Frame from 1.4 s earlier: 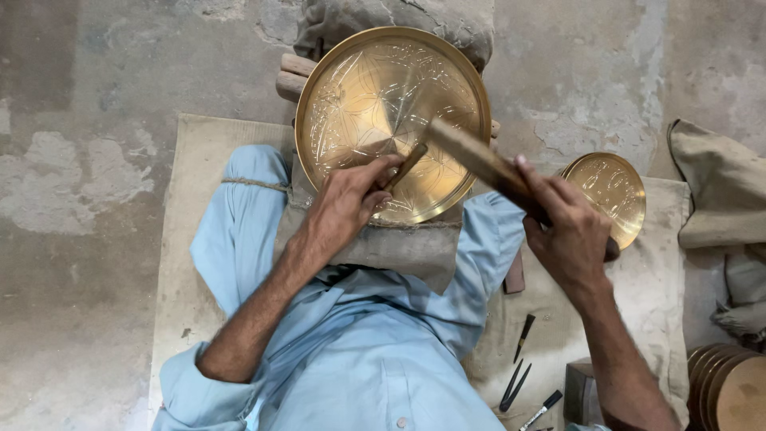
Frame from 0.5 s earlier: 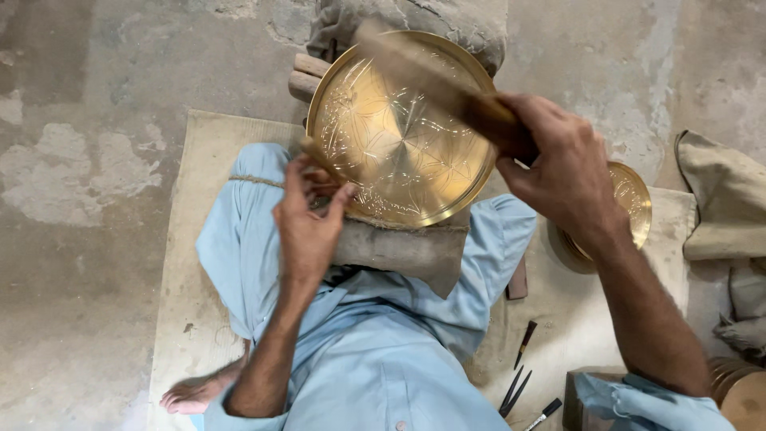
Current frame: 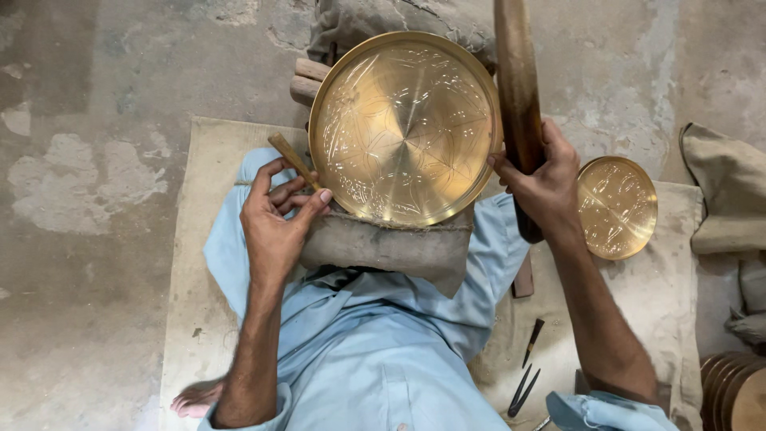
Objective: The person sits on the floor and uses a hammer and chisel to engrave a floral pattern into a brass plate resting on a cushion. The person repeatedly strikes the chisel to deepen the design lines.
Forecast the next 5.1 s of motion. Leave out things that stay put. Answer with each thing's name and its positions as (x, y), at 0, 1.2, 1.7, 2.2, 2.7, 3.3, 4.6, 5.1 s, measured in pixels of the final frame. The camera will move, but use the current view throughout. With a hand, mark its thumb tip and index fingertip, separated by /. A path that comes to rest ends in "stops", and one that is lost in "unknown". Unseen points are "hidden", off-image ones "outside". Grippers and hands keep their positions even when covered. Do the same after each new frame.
long wooden mallet stick: (521, 114) (458, 105) (453, 107) (449, 98) (458, 107) (495, 152) (498, 205) (499, 178)
small chisel: (299, 165) (344, 158) (342, 159) (343, 157) (343, 160) (366, 164) (402, 175) (387, 163)
left hand: (326, 193)/(297, 163) (355, 180)/(333, 140) (356, 179)/(333, 146) (357, 181)/(334, 144) (358, 185)/(334, 148) (368, 190)/(360, 147) (377, 195)/(402, 161) (370, 189)/(382, 146)
right hand: (490, 157)/(510, 133) (465, 152)/(474, 90) (474, 122)/(437, 83) (487, 123)/(450, 77) (493, 130)/(455, 79) (510, 176)/(482, 123) (504, 236)/(510, 182) (505, 206)/(505, 147)

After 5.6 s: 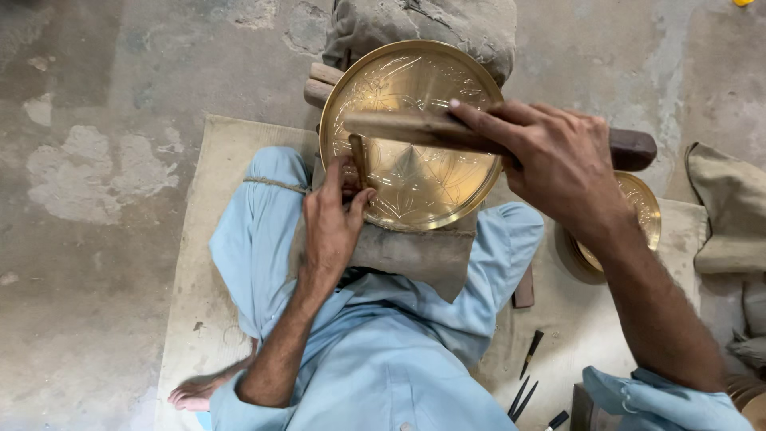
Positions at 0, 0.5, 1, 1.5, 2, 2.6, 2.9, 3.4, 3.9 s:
long wooden mallet stick: (497, 136) (502, 130) (479, 117) (464, 114) (458, 117) (502, 133) (504, 143) (513, 187) (518, 198)
small chisel: (360, 165) (355, 165) (352, 169) (352, 172) (354, 174) (359, 176) (373, 173) (409, 180) (411, 182)
left hand: (370, 187)/(354, 153) (370, 187)/(346, 164) (371, 189)/(343, 162) (375, 190)/(340, 164) (376, 192)/(342, 164) (379, 194)/(351, 172) (381, 195)/(365, 164) (393, 207)/(407, 165) (393, 206)/(410, 166)
right hand: (502, 148)/(461, 103) (501, 133)/(459, 102) (497, 128)/(448, 87) (473, 119)/(430, 82) (476, 126)/(435, 92) (492, 125)/(445, 98) (505, 148)/(463, 113) (519, 212)/(514, 158) (528, 228)/(526, 172)

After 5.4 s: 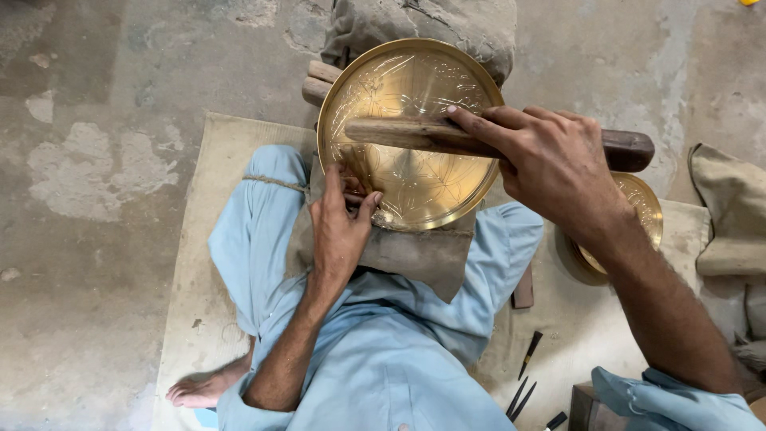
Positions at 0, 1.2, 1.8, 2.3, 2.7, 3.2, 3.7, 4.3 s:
long wooden mallet stick: (497, 140) (470, 125) (492, 124) (494, 126) (444, 119) (496, 133) (499, 189) (498, 172)
small chisel: (360, 172) (355, 177) (356, 181) (358, 183) (360, 178) (354, 155) (388, 159) (381, 154)
left hand: (380, 194)/(345, 163) (381, 197)/(344, 164) (380, 200)/(347, 174) (383, 200)/(351, 173) (383, 200)/(355, 178) (363, 179)/(346, 130) (374, 187)/(392, 143) (372, 185)/(382, 139)
right hand: (500, 142)/(455, 114) (474, 129)/(430, 92) (474, 127)/(423, 101) (468, 133)/(428, 105) (478, 134)/(433, 98) (518, 160)/(496, 100) (508, 216)/(501, 156) (503, 203)/(501, 145)

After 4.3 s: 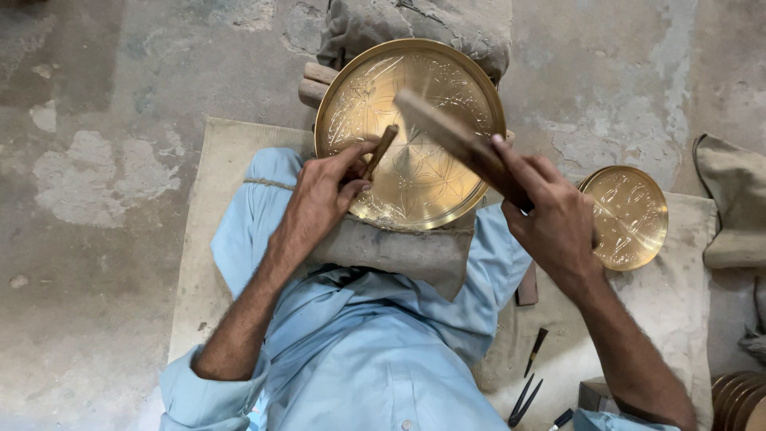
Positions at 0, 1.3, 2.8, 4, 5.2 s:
long wooden mallet stick: (496, 169) (493, 143) (461, 162) (513, 289) (526, 296)
small chisel: (378, 153) (382, 156) (252, 170) (307, 159) (297, 147)
left hand: (370, 184)/(378, 138) (372, 186)/(384, 142) (287, 172)/(246, 158) (325, 155)/(314, 159) (311, 144)/(303, 135)
right hand: (502, 200)/(497, 141) (505, 193)/(498, 129) (484, 200)/(472, 139) (473, 285)/(488, 282) (482, 289)/(496, 287)

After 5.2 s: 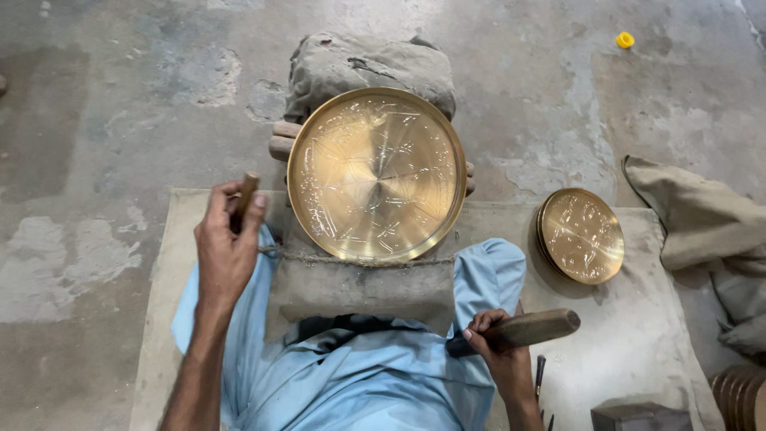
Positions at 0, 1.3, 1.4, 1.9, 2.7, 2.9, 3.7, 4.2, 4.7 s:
long wooden mallet stick: (512, 332) (522, 236) (528, 217) (506, 176) (507, 194) (498, 207) (497, 247) (494, 274) (491, 288)
small chisel: (243, 201) (373, 203) (372, 204) (379, 205) (383, 215) (387, 219) (396, 234) (400, 250) (396, 236)
left hand: (260, 195)/(249, 189) (375, 234)/(372, 189) (375, 235)/(372, 191) (374, 235)/(376, 192) (376, 243)/(384, 200) (377, 246)/(387, 205) (371, 254)/(397, 218) (374, 257)/(401, 237) (370, 254)/(398, 223)
right hand: (466, 335)/(480, 328) (502, 275)/(512, 255) (496, 266)/(512, 245) (472, 232)/(493, 197) (484, 241)/(498, 213) (486, 245)/(502, 220) (482, 279)/(498, 261) (477, 301)/(494, 286) (472, 306)/(490, 296)

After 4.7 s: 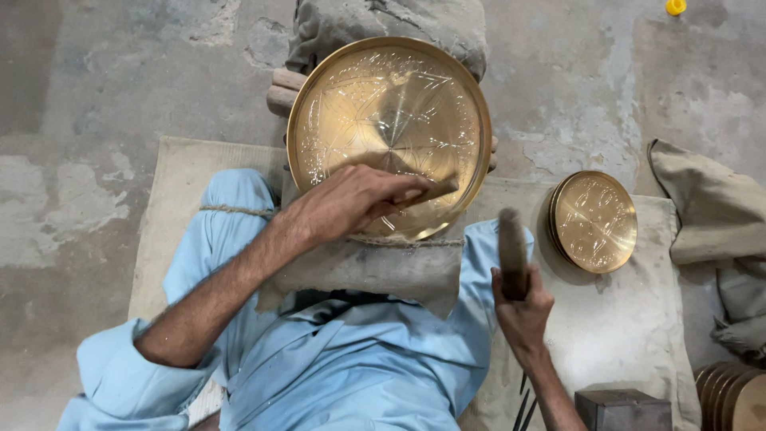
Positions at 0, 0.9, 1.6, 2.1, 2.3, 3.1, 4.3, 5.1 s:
long wooden mallet stick: (513, 257) (547, 203) (508, 125) (513, 129) (496, 105) (515, 145) (505, 253) (531, 280)
small chisel: (427, 195) (424, 191) (380, 161) (369, 165) (368, 166) (399, 168) (437, 209) (434, 226)
left hand: (398, 212)/(432, 182) (400, 207)/(424, 173) (384, 189)/(378, 144) (389, 187)/(363, 156) (389, 187)/(363, 162) (394, 200)/(396, 149) (403, 218)/(442, 194) (403, 232)/(439, 211)
right hand: (491, 273)/(511, 266) (508, 246)/(525, 207) (526, 154)/(491, 88) (531, 141)/(490, 96) (515, 134)/(495, 71) (548, 183)/(537, 131) (496, 289)/(518, 266) (484, 308)/(505, 292)

